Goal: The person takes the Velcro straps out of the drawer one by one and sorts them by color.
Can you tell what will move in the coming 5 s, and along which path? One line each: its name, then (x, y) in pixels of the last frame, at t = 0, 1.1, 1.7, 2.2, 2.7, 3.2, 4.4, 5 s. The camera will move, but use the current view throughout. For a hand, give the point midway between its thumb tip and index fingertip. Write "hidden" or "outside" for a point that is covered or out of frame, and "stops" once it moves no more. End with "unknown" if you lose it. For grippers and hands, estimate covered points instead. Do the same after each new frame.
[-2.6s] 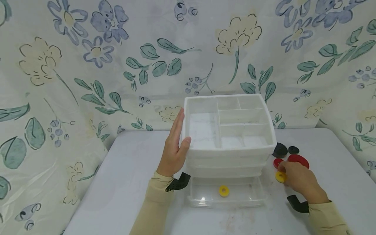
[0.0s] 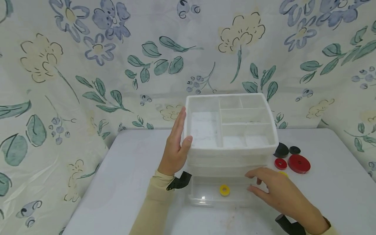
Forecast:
yellow Velcro strap roll: (225, 190) (225, 190) (225, 190) (225, 192) (226, 193) (227, 193) (234, 190) (249, 187)
right hand: (238, 183) (219, 190) (216, 191) (215, 192) (217, 192) (217, 193) (223, 191) (240, 188)

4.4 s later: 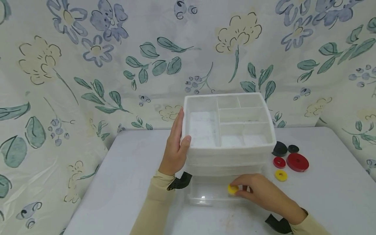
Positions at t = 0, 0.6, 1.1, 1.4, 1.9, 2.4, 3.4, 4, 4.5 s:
yellow Velcro strap roll: (233, 189) (248, 186) (263, 182) (272, 180) (285, 176) (291, 174) (294, 177) stops
right hand: (222, 190) (238, 187) (253, 185) (262, 183) (275, 180) (281, 177) (284, 179) (283, 180) (287, 179)

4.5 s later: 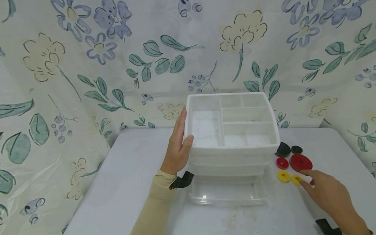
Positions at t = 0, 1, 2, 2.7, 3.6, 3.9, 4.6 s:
clear plastic drawer: (228, 191) (228, 191) (228, 191) (227, 193) (227, 188) (227, 186) (227, 182)
right hand: (290, 180) (252, 183) (218, 210) (218, 208) (220, 198) (221, 192) (220, 183)

